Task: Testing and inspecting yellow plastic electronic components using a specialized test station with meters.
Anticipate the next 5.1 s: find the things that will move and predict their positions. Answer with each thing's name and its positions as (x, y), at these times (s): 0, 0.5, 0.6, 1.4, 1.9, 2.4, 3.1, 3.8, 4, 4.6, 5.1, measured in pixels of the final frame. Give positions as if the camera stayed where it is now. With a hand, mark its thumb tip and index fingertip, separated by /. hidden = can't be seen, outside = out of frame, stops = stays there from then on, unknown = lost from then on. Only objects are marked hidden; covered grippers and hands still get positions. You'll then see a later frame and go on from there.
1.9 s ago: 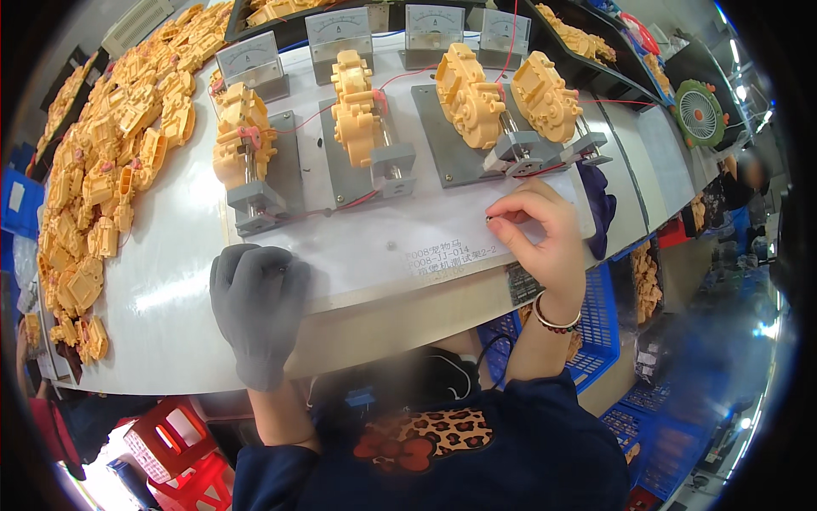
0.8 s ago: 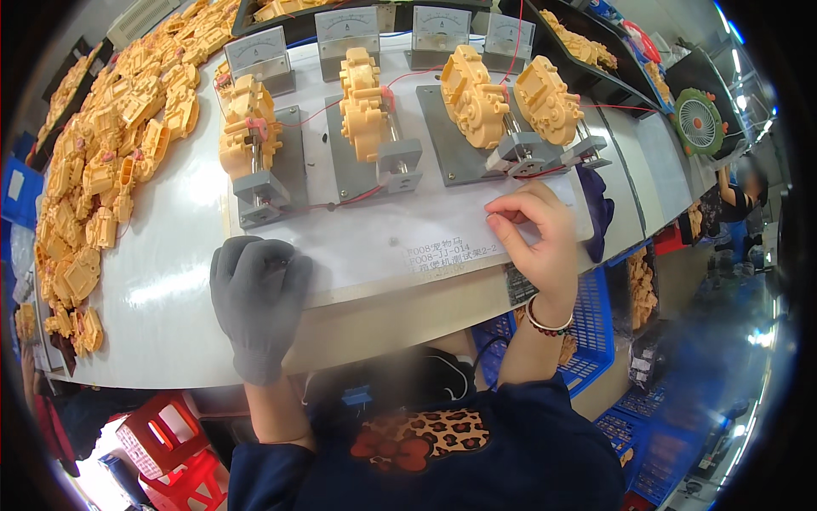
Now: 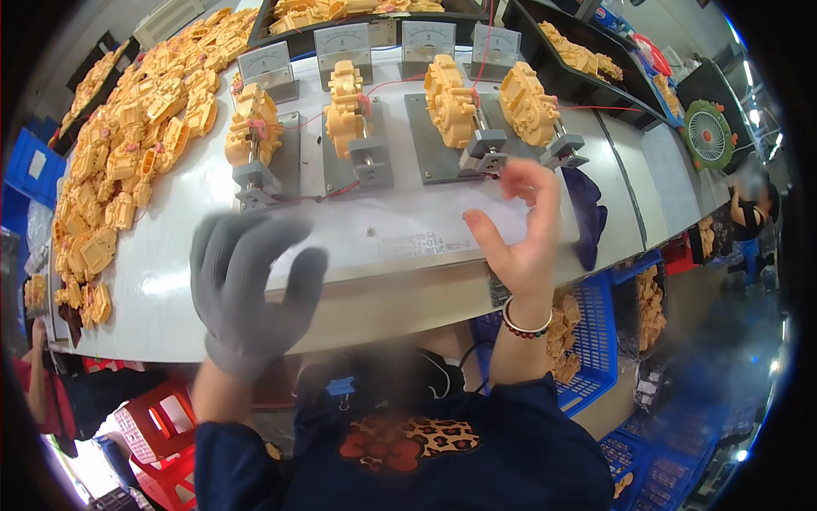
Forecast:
yellow plastic gearbox: (449, 100) (183, 254) (129, 308) hidden hidden hidden hidden hidden hidden hidden hidden
yellow plastic gearbox: (253, 125) (253, 125) (253, 125) (253, 125) (253, 125) (253, 125) (253, 125) (253, 125) (249, 114) (267, 16) outside
left hand: (306, 239)/(304, 222) (431, 34)/(416, 33) (156, 376)/(181, 349) (161, 362)/(155, 355) (291, 242)/(277, 253) (261, 247)/(262, 251) (260, 242)/(259, 233) (227, 208)/(225, 178) (260, 135)/(262, 122) outside (301, 280)/(300, 255)
right hand: (468, 211)/(486, 187) (480, 198)/(505, 149) (499, 197)/(531, 140) (502, 286)/(506, 264) (366, 231)/(369, 219) (347, 232)/(360, 222) (350, 229)/(361, 221) (267, 266)/(255, 189) (279, 271)/(246, 212) (278, 273)/(249, 203) (378, 235)/(382, 223)

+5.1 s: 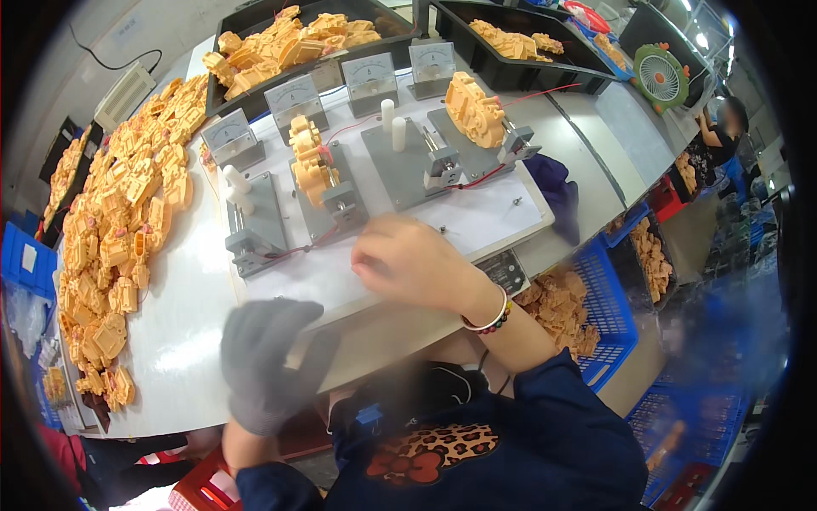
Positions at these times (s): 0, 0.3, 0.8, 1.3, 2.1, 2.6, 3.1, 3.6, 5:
yellow plastic gearbox: (310, 158) (310, 158) (310, 158) (310, 158) (310, 158) (310, 158) (310, 158) (289, 112) hidden
left hand: (307, 325)/(301, 303) (290, 296)/(281, 287) (289, 304)/(281, 291) (290, 308)/(283, 296) (292, 310)/(284, 297) (291, 306)/(284, 293) (308, 235)/(293, 185) (281, 68)/(280, 74) (282, 302)/(277, 298)
right hand: (367, 268)/(367, 256) (369, 285)/(373, 271) (366, 274)/(369, 267) (364, 272)/(371, 266) (365, 267)/(367, 259) (364, 269)/(370, 265) (365, 278)/(350, 209) (373, 287)/(346, 229) (514, 197)/(525, 201)

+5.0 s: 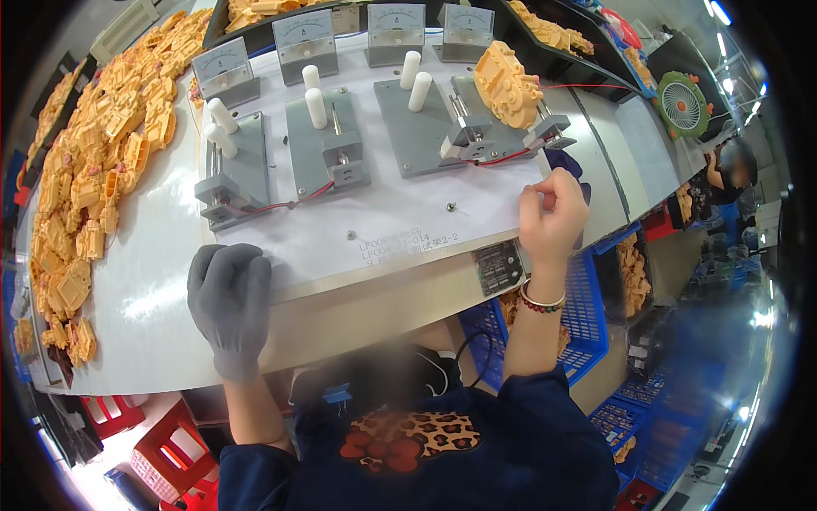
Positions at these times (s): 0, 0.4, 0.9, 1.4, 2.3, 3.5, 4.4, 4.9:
yellow plastic gearbox: (508, 86) (508, 86) (508, 86) (508, 86) (508, 86) (271, 462) hidden hidden
yellow plastic gearbox: hidden hidden hidden hidden hidden hidden (98, 314) (244, 264)
right hand: (528, 187)/(539, 194) (535, 183)/(538, 177) (538, 184)/(539, 180) (536, 181)/(539, 182) (547, 162)/(559, 140) (606, 162)/(632, 143) (526, 251)/(533, 225) (285, 390)/(255, 361)

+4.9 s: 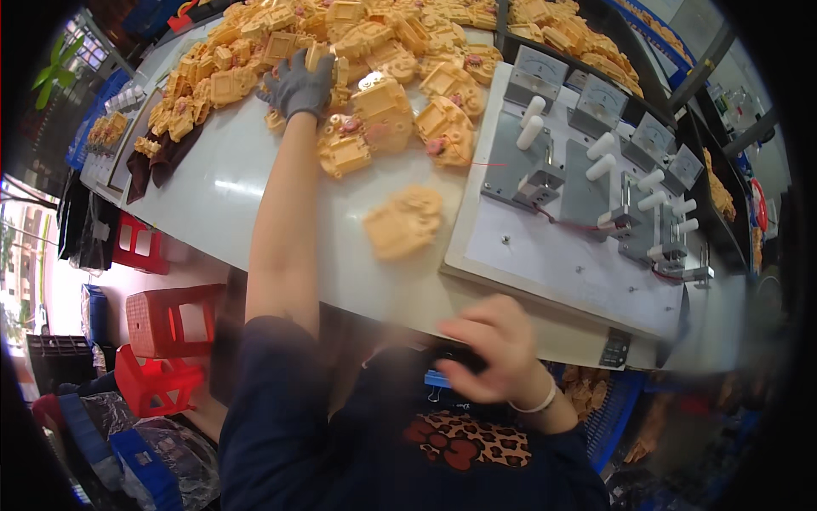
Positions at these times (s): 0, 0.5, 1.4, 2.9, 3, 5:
yellow plastic gearbox: (403, 222) (324, 215) (365, 187) (513, 112) stops
yellow plastic gearbox: (444, 130) (444, 130) (444, 130) (505, 104) (538, 100) (605, 181)
left hand: (333, 58)/(300, 50) (340, 240)/(323, 182) (320, 174)/(368, 141) (474, 113)/(527, 71) (495, 96)/(562, 63) (595, 172)/(634, 187)
right hand: (447, 355)/(452, 318) (497, 330)/(512, 281) (515, 255)/(541, 193) (594, 277)/(619, 234) (594, 280)/(616, 238) (585, 288)/(610, 242)

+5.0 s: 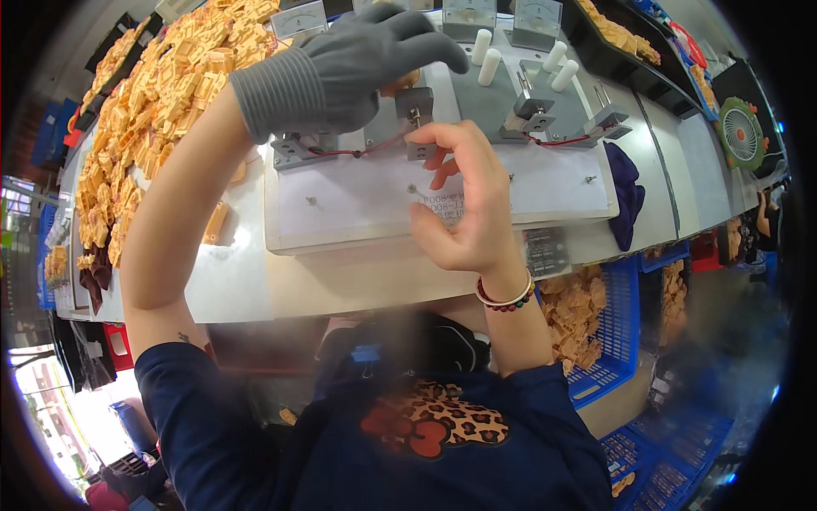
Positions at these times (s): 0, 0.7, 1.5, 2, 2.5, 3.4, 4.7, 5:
yellow plastic gearbox: (400, 82) (391, 65) stops
yellow plastic gearbox: (216, 224) (206, 220) (196, 186) (418, 55) (503, 60) (496, 65) stops
yellow plastic gearbox: hidden (215, 154) hidden hidden hidden (227, 157) (575, 58) (583, 93)
left hand: (386, 79)/(437, 66) (235, 232)/(202, 216) (180, 218)/(223, 173) (343, 25)/outside (484, 43)/(517, 46) (254, 190)/(225, 167) (562, 50)/(586, 55) (570, 95)/(609, 87)
right hand: (423, 206)/(416, 142) (579, 189)/(597, 147) (537, 156)/(554, 114) (532, 164)/(544, 135) (528, 175)/(541, 140) (537, 154)/(573, 116) (591, 158)/(611, 137) (590, 154)/(613, 128)

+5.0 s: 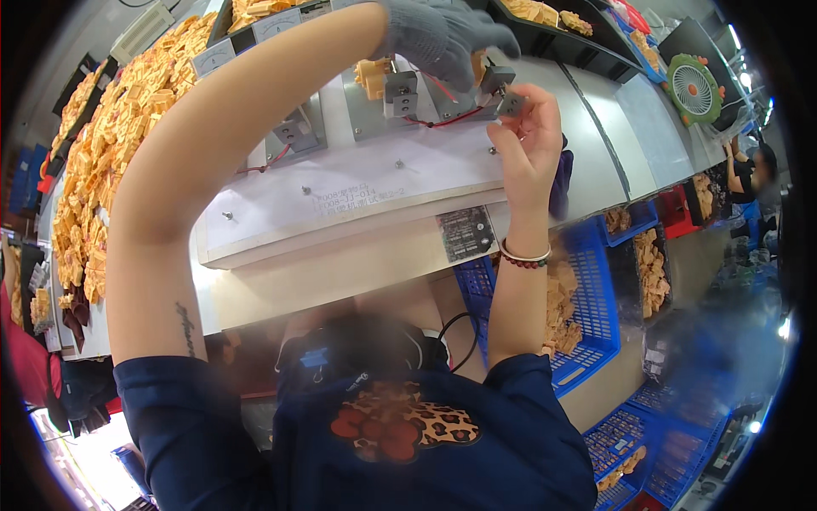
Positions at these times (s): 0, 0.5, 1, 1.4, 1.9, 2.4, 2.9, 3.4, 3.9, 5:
yellow plastic gearbox: (476, 66) (462, 50) (462, 50) (462, 50) (462, 50) (462, 50) (462, 50) hidden hidden hidden
left hand: (460, 71)/(505, 54) (122, 181)/(117, 153) (249, 218)/(238, 215) (246, 214)/(236, 222) (247, 222)/(240, 225) (256, 222)/(245, 224) (265, 213)/(253, 215) (204, 325)/(192, 312) (236, 342)/(232, 337) (226, 330)/(222, 325)
right hand: (493, 124)/(513, 93) (512, 113)/(534, 82) (404, 183)/(404, 177) (316, 194)/(325, 193) (416, 173)/(419, 169) (523, 158)/(527, 154) (536, 152)/(537, 144) (406, 323)/(406, 307) (343, 370)/(321, 330) (324, 340)/(324, 328)

